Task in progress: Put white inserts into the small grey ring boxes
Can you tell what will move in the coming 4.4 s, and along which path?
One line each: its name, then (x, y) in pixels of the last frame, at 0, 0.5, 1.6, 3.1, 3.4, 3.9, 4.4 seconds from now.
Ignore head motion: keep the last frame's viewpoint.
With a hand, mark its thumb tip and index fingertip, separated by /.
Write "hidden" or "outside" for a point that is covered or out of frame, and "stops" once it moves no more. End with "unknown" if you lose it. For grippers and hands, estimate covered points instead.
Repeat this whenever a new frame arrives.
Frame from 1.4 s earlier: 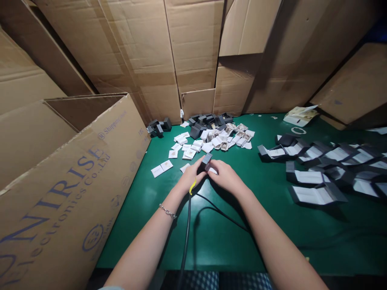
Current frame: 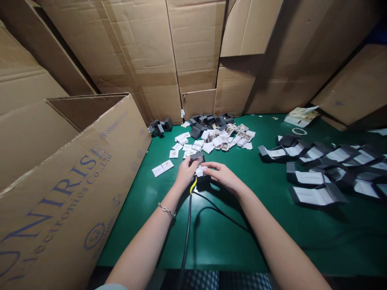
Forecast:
small grey ring box: (199, 165) (210, 161) (208, 165) (210, 159) (209, 157) stops
white insert: (200, 171) (211, 159) (208, 164) (209, 163) (208, 161) (208, 164) (208, 165)
left hand: (197, 161)/(199, 158) (186, 154)/(188, 153) (204, 165)/(206, 163) (206, 165)/(207, 166) (207, 164)/(206, 158) (206, 166)/(208, 161) (209, 167)/(210, 164)
right hand: (202, 170)/(199, 166) (215, 157)/(210, 156) (210, 161)/(206, 162) (210, 162)/(211, 162) (210, 163)/(211, 160) (210, 164)/(206, 160) (208, 166)/(206, 164)

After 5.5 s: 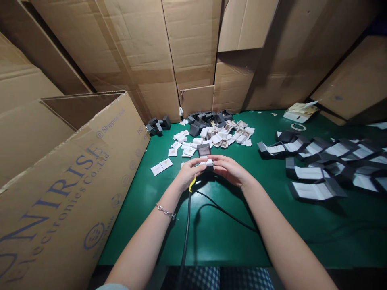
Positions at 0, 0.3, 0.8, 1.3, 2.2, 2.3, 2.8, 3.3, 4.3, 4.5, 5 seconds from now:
small grey ring box: (205, 157) (205, 157) (198, 153) (199, 152) (207, 155) (205, 155) (199, 158) (198, 157) (202, 159) (202, 159) (199, 157)
left hand: (208, 166)/(207, 160) (208, 165)/(208, 160) (206, 162)/(202, 158) (207, 164)/(205, 159) (206, 163)/(209, 158) (208, 164)/(210, 160) (205, 168)/(208, 162) (205, 167)/(208, 160) (206, 166)/(207, 163) (206, 168)/(211, 163) (206, 170)/(213, 168)

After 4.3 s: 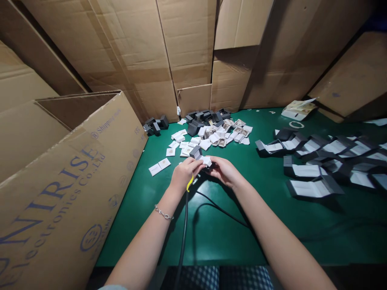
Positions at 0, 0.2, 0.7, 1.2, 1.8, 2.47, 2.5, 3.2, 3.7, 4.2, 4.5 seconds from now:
small grey ring box: (200, 159) (200, 159) (197, 157) (196, 155) (200, 152) (197, 153) (197, 153) (201, 152) (202, 152) (195, 151) (193, 150)
white insert: (206, 161) (206, 162) (207, 162) (208, 161) (204, 157) (203, 159) (203, 159) (205, 158) (205, 157) (200, 152) (196, 150)
left hand: (203, 166)/(205, 163) (203, 167)/(208, 163) (203, 170)/(210, 167) (205, 168)/(212, 165) (204, 163)/(206, 162) (203, 165)/(203, 163) (203, 165)/(203, 163) (205, 165)/(206, 165) (206, 167)/(207, 163) (200, 165)/(202, 153) (195, 161)/(196, 149)
right hand: (209, 159)/(205, 157) (208, 160)/(204, 159) (207, 161)/(203, 159) (208, 160)/(205, 158) (208, 158)/(207, 152) (205, 160)/(203, 153) (205, 160)/(204, 153) (209, 160)/(209, 153) (209, 159)/(209, 153) (214, 152)/(204, 151) (208, 154)/(201, 151)

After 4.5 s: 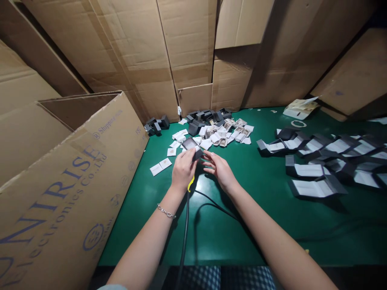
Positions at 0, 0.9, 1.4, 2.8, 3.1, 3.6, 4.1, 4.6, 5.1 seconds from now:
small grey ring box: (194, 150) (205, 153) (206, 154) (202, 162) (205, 163) (204, 162) (206, 163) (206, 163) (209, 164)
white insert: (197, 150) (205, 155) (206, 155) (203, 165) (205, 169) (204, 167) (206, 167) (206, 167) (209, 169)
left hand: (196, 161)/(197, 148) (203, 164)/(204, 153) (204, 164)/(205, 158) (203, 158)/(205, 163) (206, 163)/(208, 165) (204, 160)/(203, 163) (205, 161)/(204, 164) (204, 161)/(205, 163) (207, 163)/(208, 163)
right hand: (209, 153)/(202, 151) (206, 155)/(208, 151) (205, 158)/(208, 151) (205, 157)/(203, 161) (203, 162)/(201, 166) (205, 159)/(208, 156) (211, 157)/(208, 156) (212, 156)/(209, 157) (212, 155)/(215, 146)

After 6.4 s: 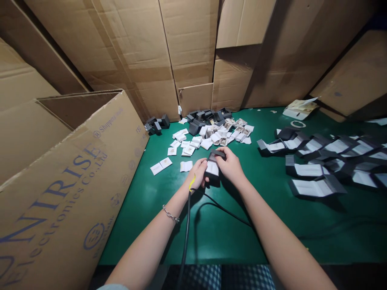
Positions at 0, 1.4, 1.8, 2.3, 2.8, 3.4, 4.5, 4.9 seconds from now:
small grey ring box: (213, 167) (275, 165) stops
white insert: (212, 168) (272, 165) stops
small grey ring box: hidden hidden hidden hidden (193, 126) (188, 120) (179, 152) (178, 150)
left hand: (206, 160)/(207, 159) (205, 163)/(209, 163) (207, 165)/(212, 164) (208, 166)/(213, 166) (207, 163)/(213, 165) (201, 156)/(205, 157) (173, 147)/(185, 146) (171, 148)/(181, 144)
right hand: (218, 156)/(215, 153) (243, 151)/(244, 146) (243, 151)/(240, 148) (267, 156)/(269, 157) (199, 129)/(195, 120) (193, 125)/(191, 118) (189, 169)/(190, 168) (194, 168)/(195, 171)

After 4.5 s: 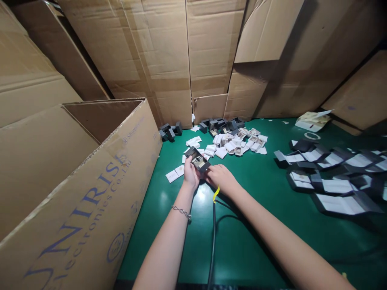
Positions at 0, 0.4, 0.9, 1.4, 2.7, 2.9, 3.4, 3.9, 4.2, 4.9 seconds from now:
small grey ring box: (198, 160) (195, 157) (194, 162) (199, 158) (204, 157) (211, 158) (216, 162) (217, 164) stops
white insert: (203, 174) (203, 174) (206, 175) (208, 178) (225, 156) (224, 154) (215, 162) (216, 164) (217, 163) (217, 167)
left hand: (192, 155)/(203, 154) (189, 156)/(199, 152) (187, 157)/(197, 154) (193, 157)/(202, 154) (203, 154)/(205, 149) (212, 158)/(211, 149) (214, 168)/(214, 149) (216, 164)/(217, 155) (217, 163)/(218, 156) (214, 171)/(218, 158)
right hand: (206, 177)/(207, 176) (211, 177)/(212, 180) (209, 182)/(207, 173) (208, 179)/(208, 176) (228, 158)/(226, 161) (225, 159)/(225, 161) (219, 165)/(218, 166) (220, 166)/(215, 169) (221, 166)/(219, 166) (223, 169)/(219, 171)

